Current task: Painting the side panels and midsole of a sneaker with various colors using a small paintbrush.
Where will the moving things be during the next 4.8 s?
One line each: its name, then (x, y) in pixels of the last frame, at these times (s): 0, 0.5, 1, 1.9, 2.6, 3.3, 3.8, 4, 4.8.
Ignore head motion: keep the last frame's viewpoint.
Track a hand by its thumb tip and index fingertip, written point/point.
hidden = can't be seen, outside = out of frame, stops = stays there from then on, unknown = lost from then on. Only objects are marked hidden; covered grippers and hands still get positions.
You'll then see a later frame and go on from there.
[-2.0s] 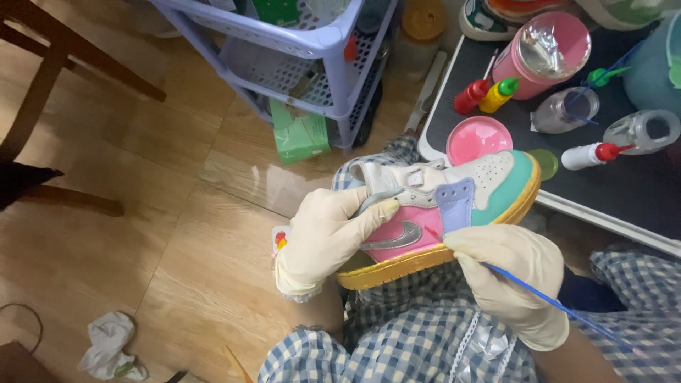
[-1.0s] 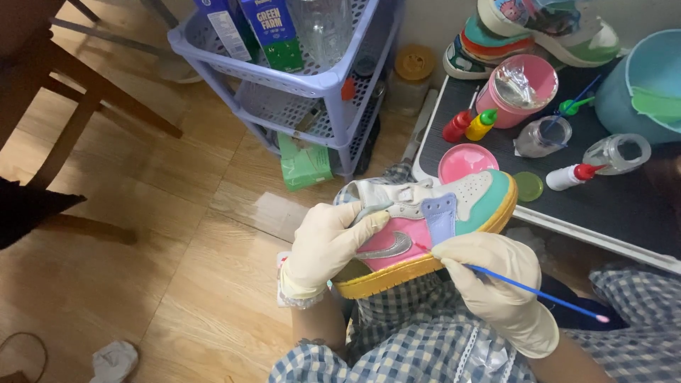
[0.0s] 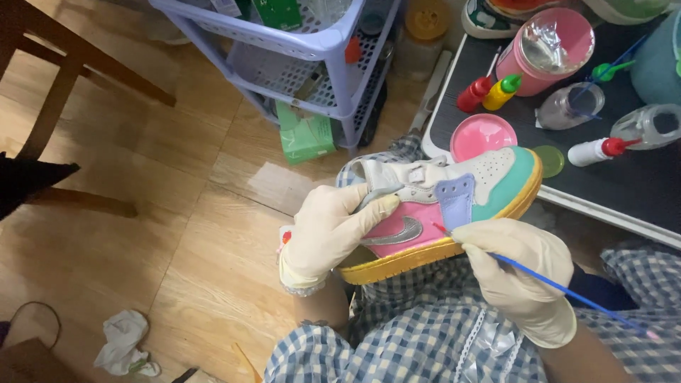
thin blue paintbrush: (545, 280) (552, 278) (542, 280) (531, 283) (538, 275) (552, 273) (548, 280) (545, 278) (553, 277)

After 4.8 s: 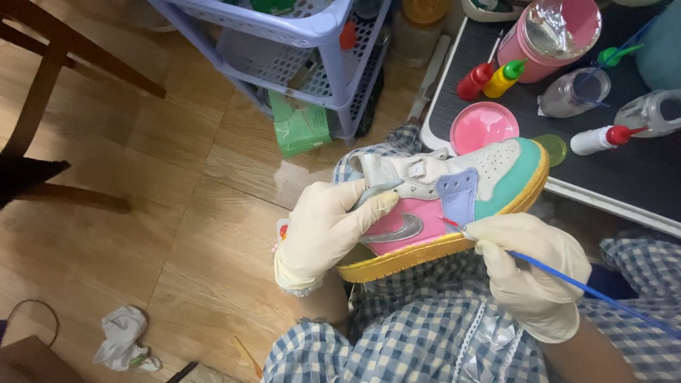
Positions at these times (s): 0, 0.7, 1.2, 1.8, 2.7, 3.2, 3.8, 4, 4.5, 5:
multicolored sneaker with yellow sole: (443, 207) (443, 209) (435, 203) (425, 205) (418, 206) stops
thin blue paintbrush: (562, 277) (608, 266) (576, 158) (547, 122) (527, 111) (524, 111) outside (680, 183) (663, 155) (647, 129)
left hand: (389, 196)/(367, 220) (388, 197)/(380, 211) (381, 187)/(370, 211) (365, 192)/(362, 204) (366, 193)/(368, 183) (363, 194)/(366, 188) (367, 193)/(371, 183) stops
right hand: (490, 231)/(475, 231) (560, 223)/(528, 238) (541, 136)/(540, 141) (523, 113)/(520, 110) (510, 107)/(511, 108) (508, 107)/(505, 107) (665, 152)/(641, 165) unknown

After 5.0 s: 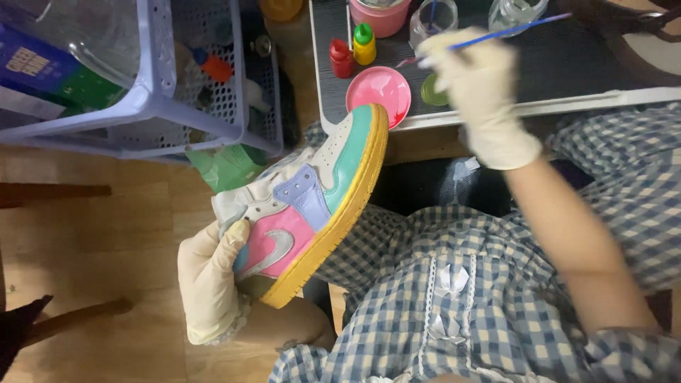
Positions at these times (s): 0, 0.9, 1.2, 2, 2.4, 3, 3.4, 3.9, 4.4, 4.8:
thin blue paintbrush: (484, 38) (409, 56) (409, 55) (404, 56) (413, 54) (462, 191) (361, 200) (410, 251) (403, 255) (404, 248)
left hand: (243, 224)/(255, 210) (243, 228)/(255, 212) (243, 228)/(255, 220) (247, 224)/(260, 227) (249, 223)/(263, 222) (252, 226)/(250, 252) (255, 224)/(260, 245) (251, 225)/(244, 255) stops
right hand: (438, 47)/(428, 45) (387, 63)/(389, 65) (388, 62)/(388, 61) (386, 66)/(385, 61) (394, 60)/(395, 58) (436, 171)/(442, 168) (319, 209)/(323, 210) (375, 239)/(374, 221) (364, 237)/(361, 230) (359, 232)/(353, 224)

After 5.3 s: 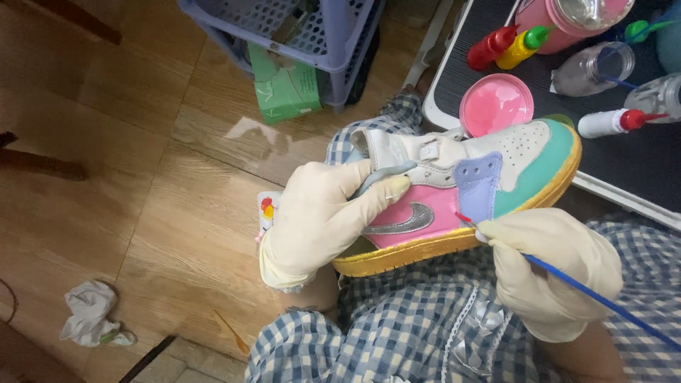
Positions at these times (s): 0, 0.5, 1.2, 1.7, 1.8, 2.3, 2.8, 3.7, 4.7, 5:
thin blue paintbrush: (569, 281) (583, 279) (582, 279) (604, 280) (603, 276) (589, 290) (582, 296) (582, 295) (594, 219) (594, 228)
left hand: (397, 183)/(358, 206) (397, 179)/(357, 206) (395, 176)/(372, 197) (396, 175)/(364, 202) (397, 175)/(372, 197) (398, 176)/(380, 194) (399, 175)/(363, 203) (398, 176)/(371, 196) (400, 176)/(381, 197) (400, 178)/(373, 198)
right hand: (505, 233)/(488, 229) (512, 228)/(498, 223) (493, 228)/(496, 223) (506, 224)/(496, 223) (508, 225)/(498, 223) (503, 236)/(494, 225) (498, 238)/(493, 225) (497, 236)/(488, 224) (512, 194)/(502, 195) (511, 194)/(503, 195)

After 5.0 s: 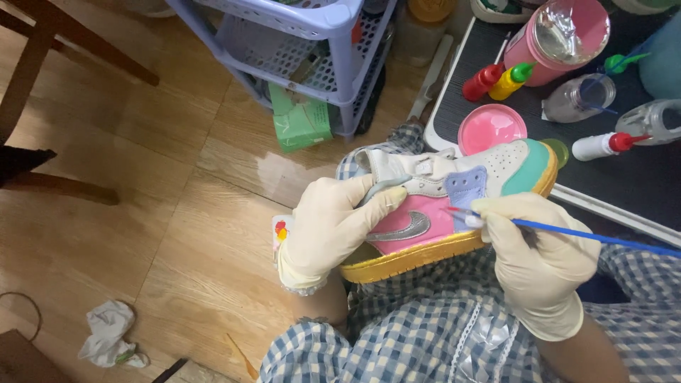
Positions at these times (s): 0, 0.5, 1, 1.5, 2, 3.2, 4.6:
thin blue paintbrush: (566, 232) (562, 236) (558, 249) (565, 247) (574, 242) (565, 263) (576, 244)
left hand: (397, 192)/(374, 212) (397, 190)/(371, 216) (396, 189)/(365, 216) (397, 191)/(378, 213) (398, 190)/(376, 214) (398, 191)/(383, 211) (397, 190)/(361, 218)
right hand: (494, 205)/(487, 206) (483, 211)/(475, 216) (479, 216)/(472, 217) (475, 219)/(468, 222) (490, 215)/(481, 219) (480, 222)/(472, 228) (495, 210)/(484, 216)

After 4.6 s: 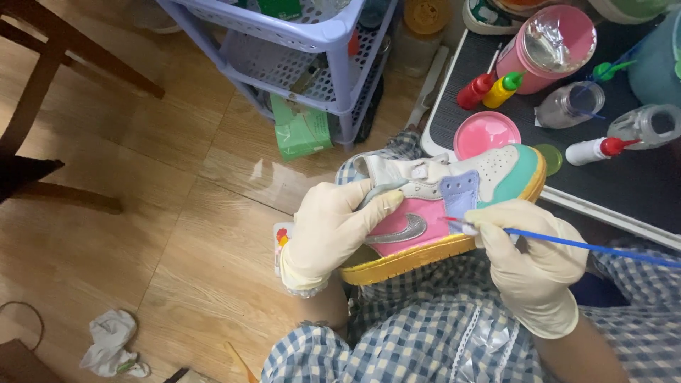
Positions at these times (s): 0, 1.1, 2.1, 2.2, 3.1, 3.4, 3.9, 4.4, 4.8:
thin blue paintbrush: (564, 242) (568, 242) (531, 290) (528, 282) (570, 289) (552, 300) (538, 298) (552, 298) (538, 293)
left hand: (394, 193)/(360, 221) (394, 194)/(365, 221) (393, 195)/(357, 221) (394, 195)/(363, 221) (391, 194)/(354, 221) (392, 194)/(373, 217) (393, 195)/(366, 221) (394, 194)/(361, 223) (393, 195)/(357, 222)
right hand: (487, 210)/(477, 217) (495, 210)/(481, 214) (469, 236)/(464, 234) (469, 235)/(467, 234) (483, 240)/(480, 234) (479, 255)/(476, 240) (469, 255)/(464, 245) (472, 253)/(469, 246) (465, 251)/(462, 243)

